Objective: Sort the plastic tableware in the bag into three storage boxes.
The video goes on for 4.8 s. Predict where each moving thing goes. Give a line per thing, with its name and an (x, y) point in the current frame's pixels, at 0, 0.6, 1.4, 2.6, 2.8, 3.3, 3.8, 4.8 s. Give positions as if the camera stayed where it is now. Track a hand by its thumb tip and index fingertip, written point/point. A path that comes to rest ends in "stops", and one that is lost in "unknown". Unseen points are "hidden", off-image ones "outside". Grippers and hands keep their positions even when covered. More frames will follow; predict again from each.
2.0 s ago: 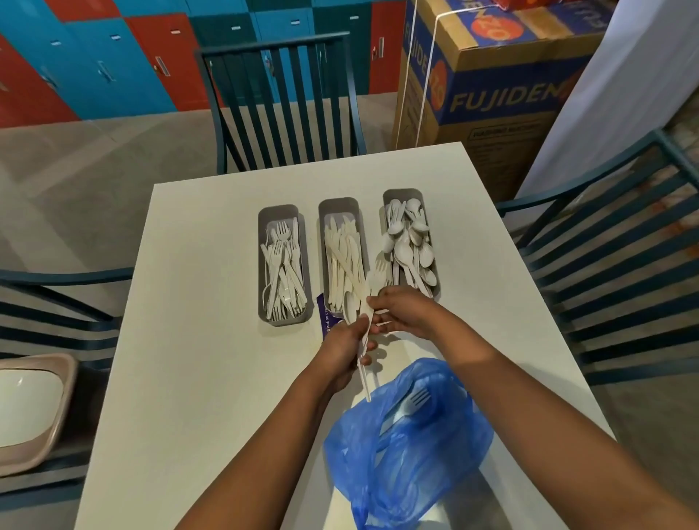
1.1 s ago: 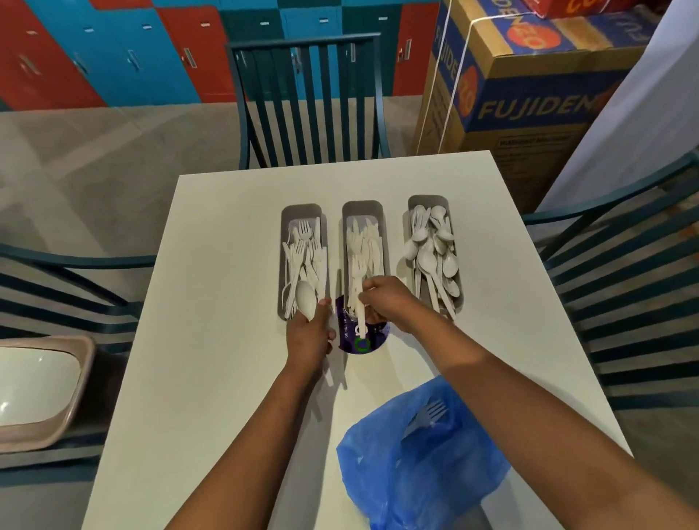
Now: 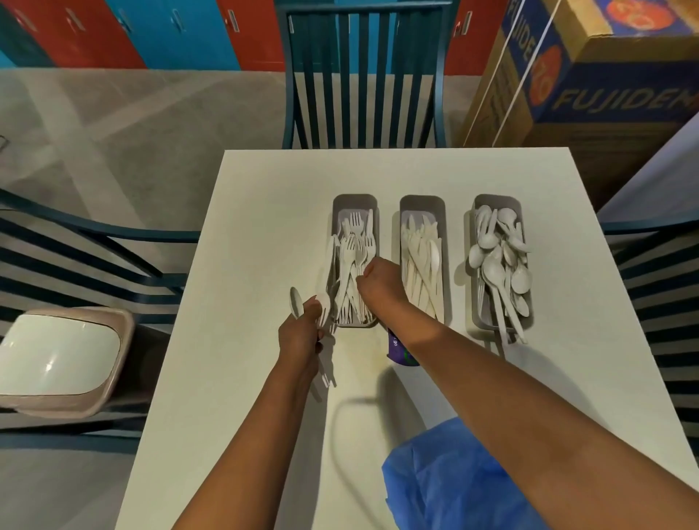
blue plastic bag: (453, 486) (453, 486) (453, 486) (453, 486) (453, 486) (453, 486) (453, 486) (472, 455)
white plastic spoon: (300, 317) (323, 296) (406, 299) (531, 241) (522, 239) (512, 235) hidden hidden
left hand: (318, 307)/(318, 298) (336, 295)/(336, 306) (397, 289)/(417, 295) (429, 391)/(410, 345) (435, 394)/(412, 344) (432, 389)/(411, 344) (450, 392)/(436, 372) (465, 495)/(436, 461)
right hand: (365, 279)/(361, 277) (386, 307)/(383, 303) (421, 332)/(418, 343) (527, 257)/(538, 265) (519, 251)/(525, 261) (532, 272)/(535, 288) (568, 344)/(563, 350) (508, 501)/(505, 440)

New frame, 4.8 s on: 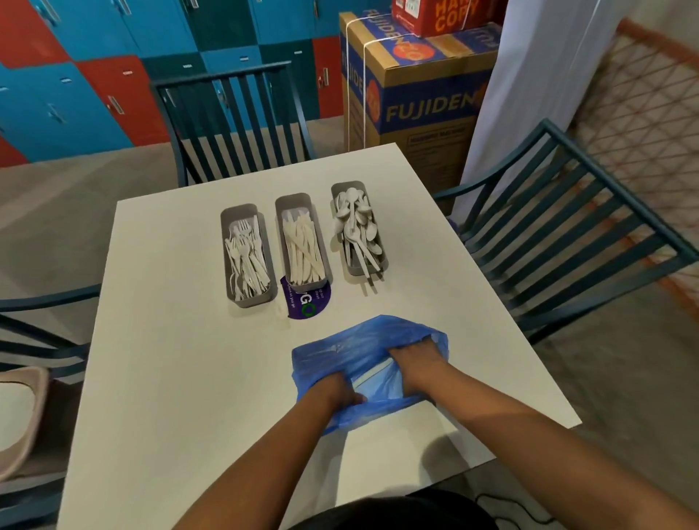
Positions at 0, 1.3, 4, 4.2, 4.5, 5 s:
blue plastic bag: (369, 366) (385, 373) (380, 367) (378, 369) (379, 361) (397, 352)
bunch of white plastic cutlery: hidden hidden hidden (388, 383) (374, 372) (353, 342)
left hand: (364, 392)/(344, 381) (363, 388)/(366, 395) unknown
right hand: (397, 385)/(389, 346) (401, 382)/(405, 372) (409, 389)/(414, 376) (405, 387)/(412, 377) (405, 381)/(403, 365) (413, 372)/(403, 338)

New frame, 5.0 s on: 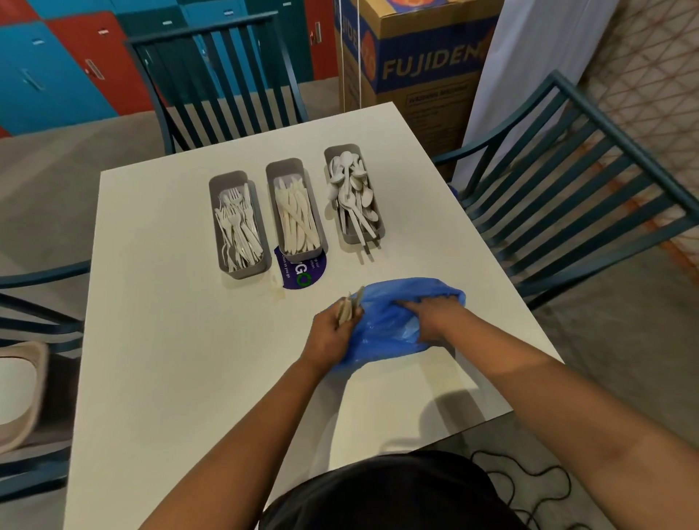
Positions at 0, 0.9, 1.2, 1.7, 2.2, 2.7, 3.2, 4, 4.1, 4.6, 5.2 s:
blue plastic bag: (393, 319) (367, 335) (364, 342) stops
bunch of white plastic cutlery: (348, 310) (316, 279) (313, 275) (301, 276) (263, 268) (259, 271) (244, 263) (218, 269) (217, 271) (219, 266) (223, 266)
white plastic knife: hidden hidden hidden (309, 241) (299, 218) (290, 198) (277, 185) hidden hidden hidden hidden
white plastic fork: hidden hidden hidden hidden (268, 264) (259, 264) (256, 244) (234, 225) (235, 229) hidden hidden
left hand: (356, 308)/(359, 321) (316, 258)/(314, 247) (311, 253)/(313, 242) (301, 247)/(310, 236) (263, 235)/(266, 233) (263, 246)/(267, 243) (250, 231)/(245, 232) (206, 252)/(208, 247) (205, 249)/(209, 245) (207, 242)/(208, 243) (213, 249)/(222, 241)
right hand: (410, 338)/(399, 306) (375, 344)/(366, 333) (359, 265)/(349, 280) (335, 264)/(333, 272) (328, 246)/(330, 249) (309, 228)/(309, 226) (263, 212)/(274, 230) (238, 241)/(246, 241) (236, 243)/(247, 243) (218, 258)/(232, 261) (246, 257)/(245, 256)

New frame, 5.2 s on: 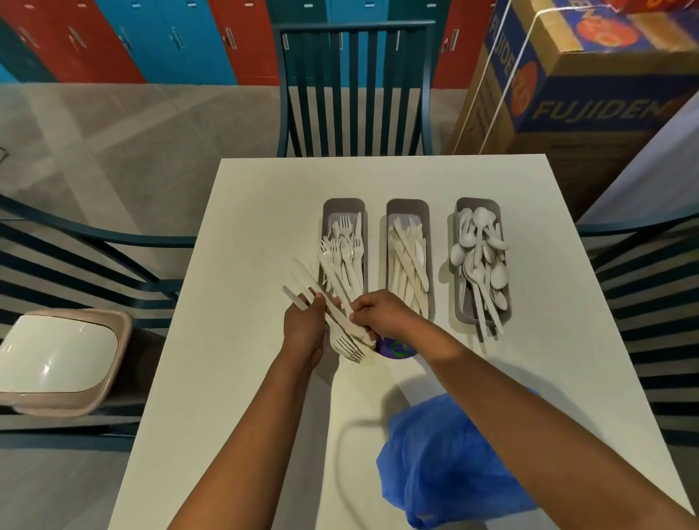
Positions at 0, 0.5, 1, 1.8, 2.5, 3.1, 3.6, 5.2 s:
bunch of white plastic cutlery: (325, 320) (341, 321) (350, 319) (347, 316) (347, 295) (329, 280) (337, 260) hidden
white plastic knife: (341, 301) (410, 267) (409, 253) hidden hidden hidden hidden hidden
left hand: (320, 297)/(331, 292) (337, 293)/(346, 291) (350, 294)/(357, 290) (340, 282)/(345, 275) (353, 292)/(363, 298) (321, 287)/(327, 277) (334, 275)/(331, 271) (461, 415)/(440, 363)
right hand: (352, 316)/(352, 317) (411, 287)/(418, 296) (367, 312)/(367, 317) (359, 305)/(363, 317) (374, 293)/(370, 307) (371, 286)/(371, 295) (362, 276)/(361, 281) (465, 358)/(465, 338)

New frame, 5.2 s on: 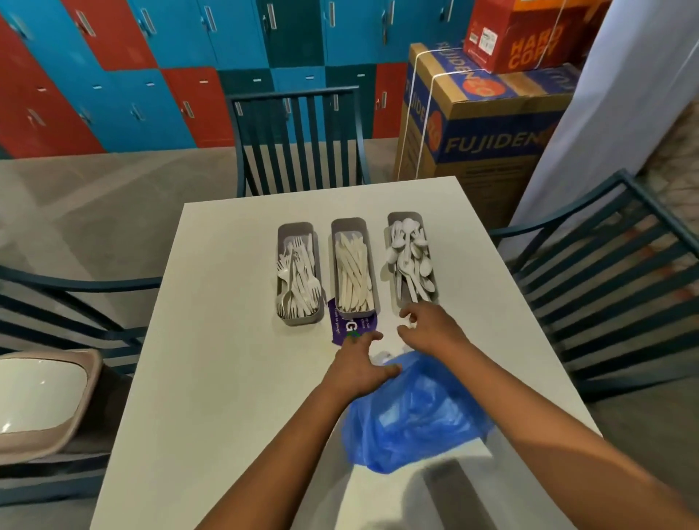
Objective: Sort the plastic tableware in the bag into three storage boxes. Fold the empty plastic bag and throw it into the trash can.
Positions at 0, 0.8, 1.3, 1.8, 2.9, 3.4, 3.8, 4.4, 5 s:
blue plastic bag: (415, 413) (379, 383) (379, 368) (379, 354) (381, 373) (399, 393) (409, 372) (387, 417) (398, 365)
left hand: (398, 368)/(381, 334) (392, 353)/(405, 361) unknown
right hand: (399, 326)/(400, 313) (425, 350)/(429, 353) (409, 325)/(419, 342) (408, 320)/(404, 318) (434, 341)/(429, 347) (414, 327)/(422, 317) (410, 314)/(404, 315) (379, 345)/(380, 291) (441, 298)/(426, 296)

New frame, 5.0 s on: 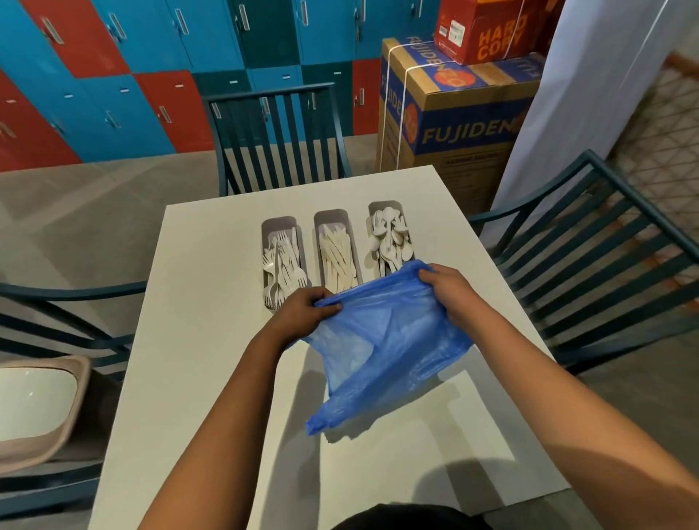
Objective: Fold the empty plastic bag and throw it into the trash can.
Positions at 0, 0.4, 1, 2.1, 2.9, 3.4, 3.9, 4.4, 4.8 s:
blue plastic bag: (382, 341) (394, 328) (389, 365) (374, 391) (371, 396) (369, 391) (363, 393) (364, 401) (364, 388)
left hand: (340, 307)/(335, 313) (331, 298)/(319, 314) (353, 316)/(350, 328) (317, 346)/(315, 364) (385, 369)/(382, 339) (340, 358)/(322, 332) (374, 419)/(368, 401) (323, 416)/(311, 387) (365, 486)/(368, 446)
right hand: (420, 275)/(405, 274) (426, 266)/(419, 269) (410, 309)/(405, 318) (424, 338)/(420, 336) (385, 396)/(387, 374) (431, 359)/(443, 329) (395, 419)/(390, 389) (420, 396)/(421, 366) (411, 427)/(407, 422)

